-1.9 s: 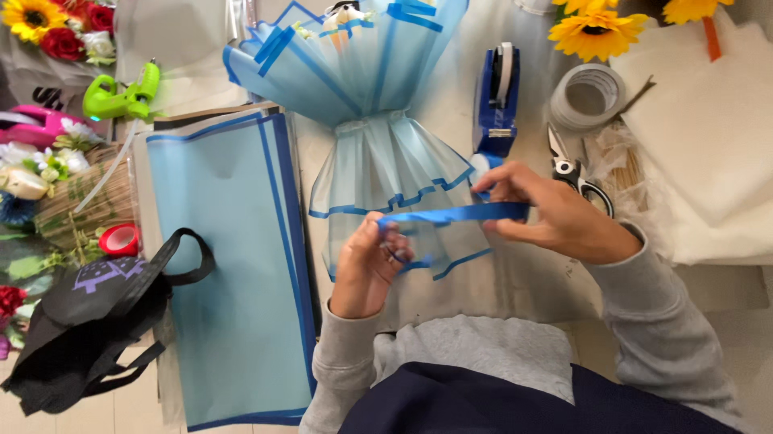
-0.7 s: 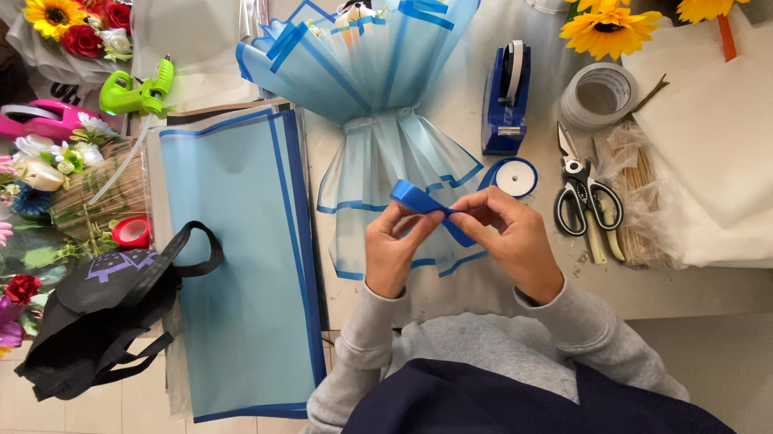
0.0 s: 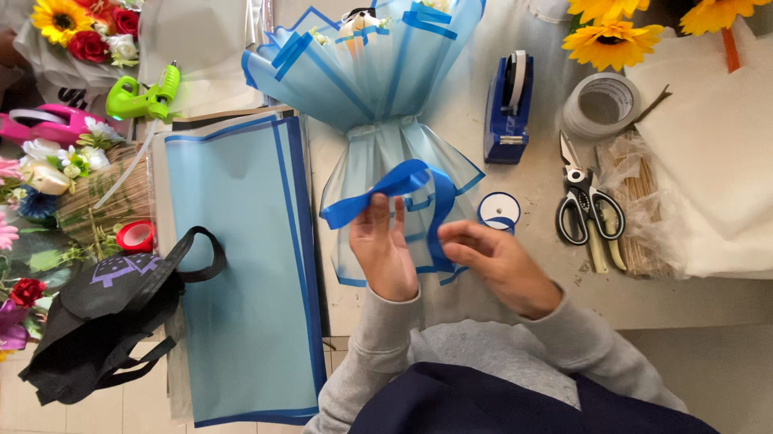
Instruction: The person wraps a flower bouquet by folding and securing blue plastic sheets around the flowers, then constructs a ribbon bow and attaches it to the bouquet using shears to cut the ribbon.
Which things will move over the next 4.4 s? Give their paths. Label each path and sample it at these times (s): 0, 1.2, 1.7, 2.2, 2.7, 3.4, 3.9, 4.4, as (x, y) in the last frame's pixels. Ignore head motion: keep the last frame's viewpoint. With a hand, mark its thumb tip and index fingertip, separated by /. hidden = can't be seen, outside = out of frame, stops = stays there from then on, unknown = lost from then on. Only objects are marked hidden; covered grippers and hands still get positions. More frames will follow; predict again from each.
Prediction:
blue satin ribbon bow: (393, 188) (439, 209) (463, 205) (475, 207) (409, 153) (479, 177) (486, 208) (425, 155)
left hand: (377, 196)/(367, 189) (428, 210)/(423, 229) (454, 237)/(453, 216) (466, 237)/(459, 220) (408, 173)/(402, 170) (462, 188)/(461, 176) (469, 213)/(468, 209) (392, 153)/(377, 165)
right hand: (450, 247)/(436, 235) (448, 216)/(439, 214) (467, 222)/(463, 229) (469, 222)/(464, 223) (451, 256)/(441, 248) (489, 167)/(484, 165) (474, 187)/(472, 177) (490, 195)/(499, 168)

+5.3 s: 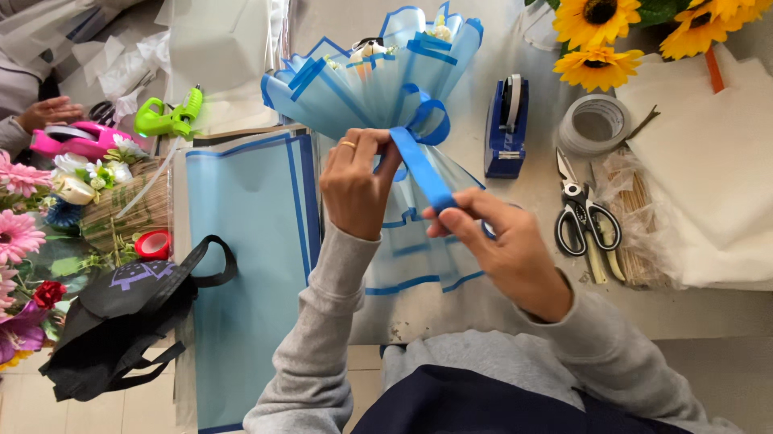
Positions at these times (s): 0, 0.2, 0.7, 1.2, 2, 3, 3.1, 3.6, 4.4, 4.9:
blue satin ribbon bow: (413, 139) (442, 142) (453, 161) (439, 167) (464, 182) (467, 187) (466, 186) (451, 182) (440, 77) (462, 81)
black and white shears: (579, 203) (579, 203) (579, 203) (579, 203) (579, 203) (579, 203) (579, 203) (579, 203) (594, 208) (518, 171)
left hand: (396, 137)/(393, 145) (426, 155)/(419, 156) (441, 178)/(437, 170) (430, 172)/(429, 170) (458, 195)/(437, 159) (464, 194)/(453, 191) (464, 194)/(452, 191) (443, 184)/(432, 182) (432, 77)/(417, 54) (458, 81)/(442, 66)
right hand: (444, 212)/(427, 221) (475, 122)/(450, 144) (457, 96)/(429, 114) (460, 197)/(453, 175) (468, 192)/(473, 199) (472, 181)/(469, 172) (471, 182)/(468, 173) (463, 211)/(459, 203) (589, 224)/(607, 215) (513, 216)/(559, 155)

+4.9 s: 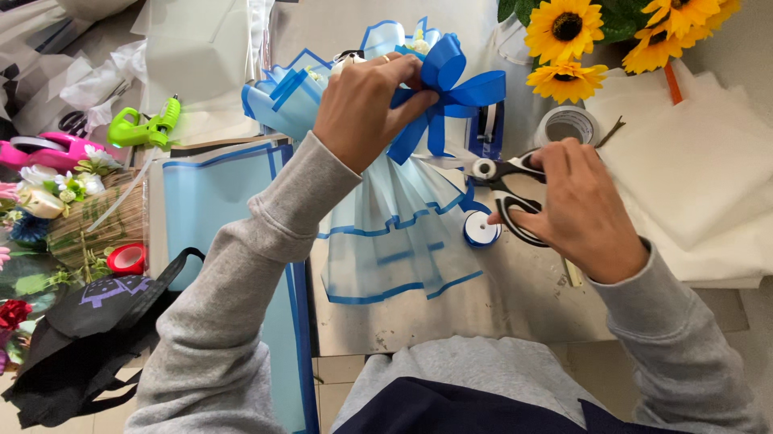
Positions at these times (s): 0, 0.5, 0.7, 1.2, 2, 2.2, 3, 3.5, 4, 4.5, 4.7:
blue satin ribbon bow: (441, 93) (436, 84) (436, 83) (433, 82) (430, 87) (431, 89) (423, 90) (423, 93) (426, 95) (418, 93) (413, 90)
black and white shears: (495, 178) (475, 181) (474, 180) (474, 182) (471, 195) (467, 197) (466, 201) (469, 205) stops
left hand: (436, 93)/(421, 78) (431, 82)/(416, 66) (432, 81)/(416, 62) (428, 81)/(414, 62) (424, 86)/(410, 69) (426, 88)/(413, 66) (417, 88)/(404, 67) (417, 93)/(404, 76) (420, 95)/(407, 78) (410, 93)/(398, 73) (406, 90)/(393, 71)
right hand: (492, 221)/(533, 163) (470, 219)/(509, 166) (470, 217)/(510, 168) (473, 215)/(509, 171) (478, 219)/(505, 191) (466, 240)/(499, 188) (466, 242)/(498, 198) (470, 247)/(499, 200) (465, 255)/(495, 204) (466, 251)/(498, 205) (467, 249)/(502, 207)

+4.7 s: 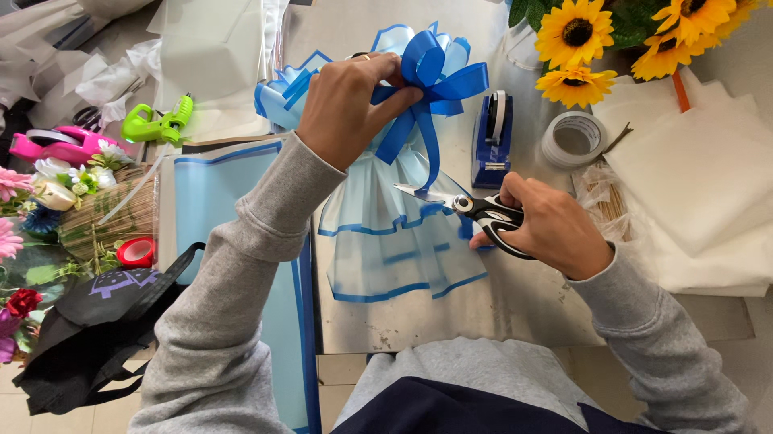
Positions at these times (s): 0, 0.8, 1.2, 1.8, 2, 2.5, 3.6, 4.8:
blue satin ribbon bow: (426, 90) (426, 156) (458, 195) (466, 203) (465, 204) (466, 203) (459, 212) (458, 231)
black and white shears: (475, 209) (568, 232) (555, 236) stops
left hand: (420, 90)/(407, 71) (415, 162)/(417, 148) (455, 196)/(445, 193) (464, 212)/(459, 203) (461, 213)/(455, 204) (460, 215)/(451, 209) (457, 226)/(447, 221) (457, 241)/(447, 236)
right hand: (474, 249)/(510, 209) (565, 256)/(594, 248) (519, 216)/(509, 208) (477, 208)/(477, 214) (475, 210)/(478, 217) (468, 210)/(485, 217) (467, 221)/(466, 225) (460, 234)/(463, 236)

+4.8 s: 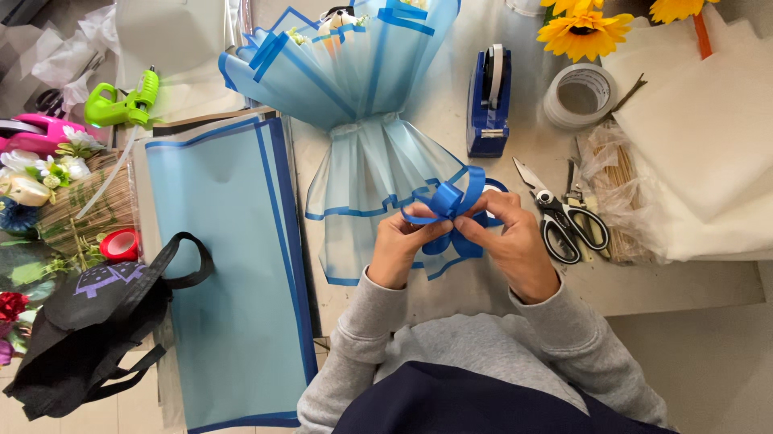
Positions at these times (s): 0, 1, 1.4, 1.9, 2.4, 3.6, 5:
blue satin ribbon bow: (454, 213) (448, 208) (454, 212) (463, 223) (432, 208) (430, 206) (439, 224)
left hand: (453, 224)/(443, 218) (450, 217)/(442, 211) (449, 220)/(443, 214) (452, 230)/(447, 225) (433, 214)/(428, 208) (437, 210)/(433, 212) (446, 226)/(441, 224)
right hand: (456, 219)/(459, 219) (456, 217)/(459, 212) (442, 224)/(458, 191) (436, 203)/(438, 204) (449, 228)/(448, 213) (444, 248)/(452, 250) (426, 216)/(440, 185)

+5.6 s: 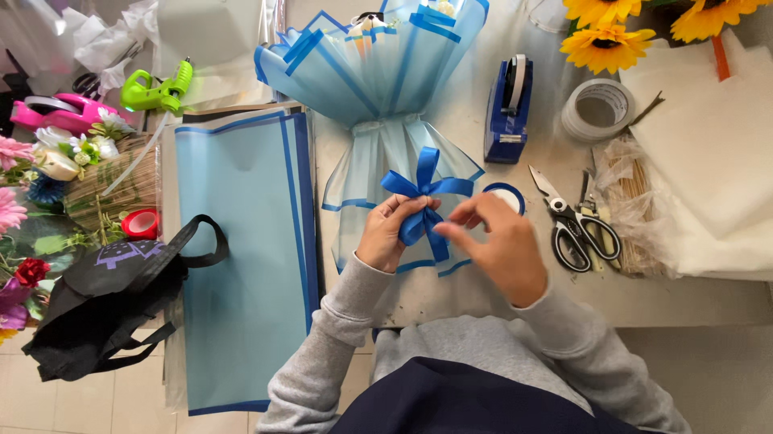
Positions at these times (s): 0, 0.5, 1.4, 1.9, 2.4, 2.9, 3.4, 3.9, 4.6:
blue satin ribbon bow: (425, 198) (417, 205) (445, 233) (432, 227) (423, 245) (403, 210) (444, 188) (434, 122) (452, 82)
left hand: (427, 201)/(422, 202) (424, 207)/(417, 207) (453, 241)/(446, 236) (434, 230)/(427, 230) (429, 250)/(418, 252) (408, 215)/(396, 218) (464, 164)/(442, 165) (430, 139)/(424, 134) (440, 90)/(438, 96)
right hand: (440, 222)/(451, 215) (451, 214)/(455, 207) (438, 218)/(450, 201) (466, 200)/(476, 181) (532, 210)/(539, 207) (545, 223)/(547, 213) (480, 181)/(458, 182) (437, 115)/(426, 104) (515, 214)/(509, 196)

